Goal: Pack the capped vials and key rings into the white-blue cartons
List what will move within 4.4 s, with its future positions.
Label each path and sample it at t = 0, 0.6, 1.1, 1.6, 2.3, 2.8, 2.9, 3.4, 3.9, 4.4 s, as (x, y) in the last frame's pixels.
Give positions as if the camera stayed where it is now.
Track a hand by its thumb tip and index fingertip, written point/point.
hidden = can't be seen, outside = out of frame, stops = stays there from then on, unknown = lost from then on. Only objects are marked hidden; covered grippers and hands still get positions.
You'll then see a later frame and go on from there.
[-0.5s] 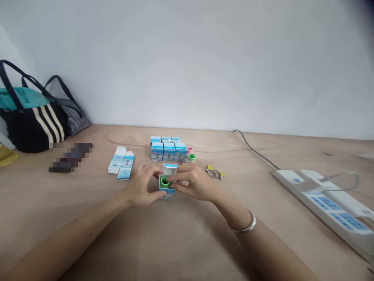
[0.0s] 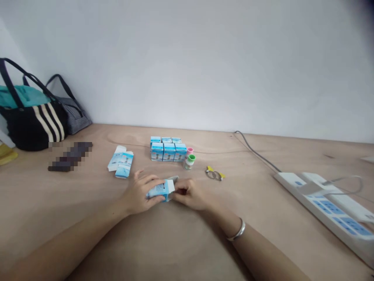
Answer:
white-blue carton: (161, 190) (157, 187) (157, 187) (156, 187) (163, 185) (163, 188) (163, 188) (163, 192) (165, 191) (131, 153)
green-capped vial: (184, 176) (201, 170) (199, 161) stops
key ring with yellow tab: hidden (183, 195) (183, 195) (186, 194) (211, 169) (210, 173) stops
left hand: (162, 197)/(166, 182) (159, 193)/(161, 179) (159, 193)/(161, 179) (154, 195)/(153, 174) (154, 193)/(157, 177) (153, 183)/(155, 172) (150, 181)/(154, 171) (154, 196)/(163, 193) (158, 186)/(163, 183) (121, 156)/(118, 148)
right hand: (172, 194)/(173, 197) (201, 166)/(204, 169) (201, 161)/(201, 156) (188, 203)/(186, 194) (203, 167)/(206, 163) (166, 197)/(160, 182) (167, 196)/(162, 182) (173, 200)/(163, 193) (175, 184)/(177, 186) (175, 190)/(175, 175)

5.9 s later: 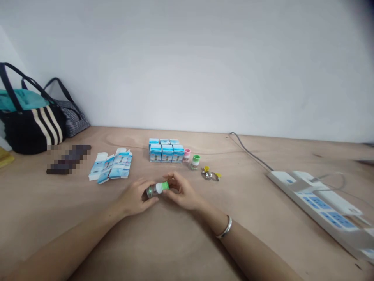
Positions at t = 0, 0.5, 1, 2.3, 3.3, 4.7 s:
white-blue carton: (155, 153) (155, 153) (155, 154) (161, 185) (157, 192) (162, 188)
green-capped vial: (157, 189) (175, 176) (185, 164) stops
green-capped vial: hidden hidden hidden (162, 185) (198, 182) (194, 168)
left hand: (156, 198)/(158, 184) (154, 157)/(155, 144) (154, 156)/(156, 148) (159, 192)/(157, 170) (159, 197)/(162, 182) (152, 186)/(153, 174)
right hand: (164, 191)/(164, 178) (177, 176)/(174, 169) (186, 163)/(182, 158) (164, 179)/(164, 179) (202, 177)/(202, 179) (166, 197)/(163, 178)

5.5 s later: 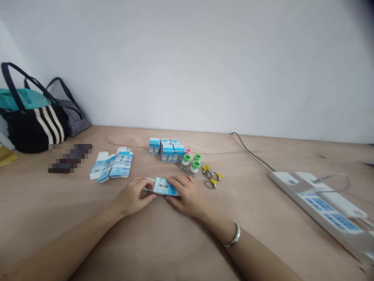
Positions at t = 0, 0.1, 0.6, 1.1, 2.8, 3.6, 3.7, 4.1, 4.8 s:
white-blue carton: (164, 187) (164, 187) (164, 191) (162, 192) (100, 167) stops
white-blue carton: (154, 145) (154, 145) (154, 145) (154, 145) (154, 145) (150, 165) (155, 177) (165, 187) (166, 189)
left hand: (153, 194)/(153, 187) (153, 193)/(151, 189) (150, 194)/(154, 179) (154, 186)/(160, 176) unknown
right hand: (169, 196)/(166, 180) (169, 196)/(166, 181) (171, 199)/(165, 187) (173, 184)/(170, 181) (172, 193)/(171, 182) (173, 192)/(171, 183) (169, 191)/(169, 177) (164, 186)/(161, 177) (168, 184)/(164, 182)

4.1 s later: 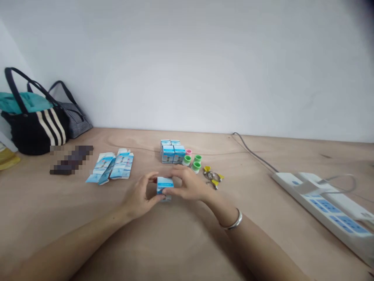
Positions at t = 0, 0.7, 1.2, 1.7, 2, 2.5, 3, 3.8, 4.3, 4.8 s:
white-blue carton: (165, 188) (166, 190) (166, 190) (158, 194) (158, 195) (156, 193) (162, 198) (162, 194) stops
blue-capped vial: hidden (167, 186) (166, 186) (173, 192) (181, 175) (178, 167) stops
key ring with yellow tab: hidden hidden hidden hidden (186, 190) (185, 191) (206, 172) (210, 173) stops
left hand: (161, 194)/(156, 172) (163, 199)/(160, 174) (161, 197)/(161, 178) (160, 200)/(166, 184) (159, 200)/(164, 184) (157, 196)/(156, 179) (159, 204)/(164, 188) (153, 187)/(157, 179) (155, 200)/(164, 187) (155, 186)/(160, 179)
right hand: (164, 187)/(161, 178) (168, 185)/(164, 183) (174, 189)/(169, 188) (185, 193)/(184, 197) (191, 171)/(189, 172) (185, 186)/(188, 183) (209, 179)/(210, 183) (164, 205)/(167, 194) (170, 198)/(164, 189) (175, 184)/(174, 183)

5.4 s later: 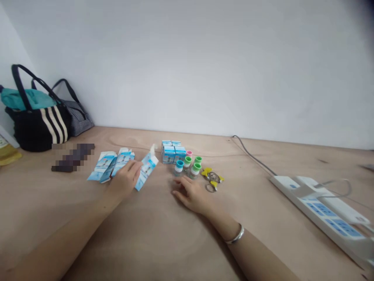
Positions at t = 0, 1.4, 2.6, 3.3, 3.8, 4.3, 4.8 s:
white-blue carton: (146, 169) (139, 165) stops
white-blue carton: (169, 155) (165, 185) (165, 189) (161, 191) (160, 195) (159, 195) (157, 192)
blue-capped vial: hidden hidden hidden hidden (174, 192) (187, 174) (188, 172)
left hand: (140, 169)/(145, 167) (158, 186)/(160, 177) (159, 197)/(161, 177) (161, 200)/(162, 180) (162, 201)/(165, 189) (161, 198)/(162, 182) (158, 196)/(160, 183)
right hand: (176, 191)/(174, 182) (171, 193)/(172, 173) (172, 167)/(173, 161) (171, 194)/(169, 193) (180, 196)/(183, 201) (191, 174)/(191, 175) (180, 213)/(179, 205)

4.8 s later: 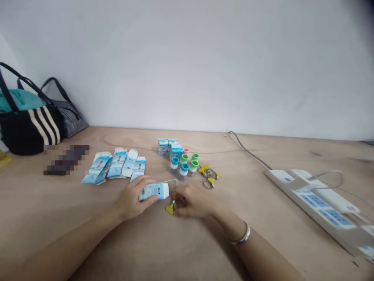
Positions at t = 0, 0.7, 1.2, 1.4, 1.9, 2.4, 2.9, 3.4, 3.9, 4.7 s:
white-blue carton: (154, 191) (161, 193) (160, 190) (159, 191) (163, 196) (161, 196) (148, 171) (129, 165) (137, 156) (137, 156)
white-blue carton: (176, 151) (176, 151) (176, 151) (176, 151) (176, 151) (176, 151) (176, 151) (176, 151) (177, 150) (158, 186)
key ring with yellow tab: (173, 208) (205, 174) stops
left hand: (155, 196)/(157, 182) (151, 200)/(159, 182) (153, 189)/(155, 180) (150, 185)/(154, 181) (153, 204)/(161, 192) (154, 189)/(160, 182) (137, 171)/(140, 169) (120, 161)/(118, 160) (168, 147)/(179, 145) (152, 169)/(165, 174)
right hand: (178, 212)/(177, 204) (207, 175)/(207, 171) (164, 198)/(160, 184) (165, 199)/(161, 185) (168, 204)/(163, 196) (173, 187)/(172, 186) (174, 190)/(174, 173) (171, 197)/(167, 185) (170, 201)/(166, 195) (168, 199)/(169, 177)

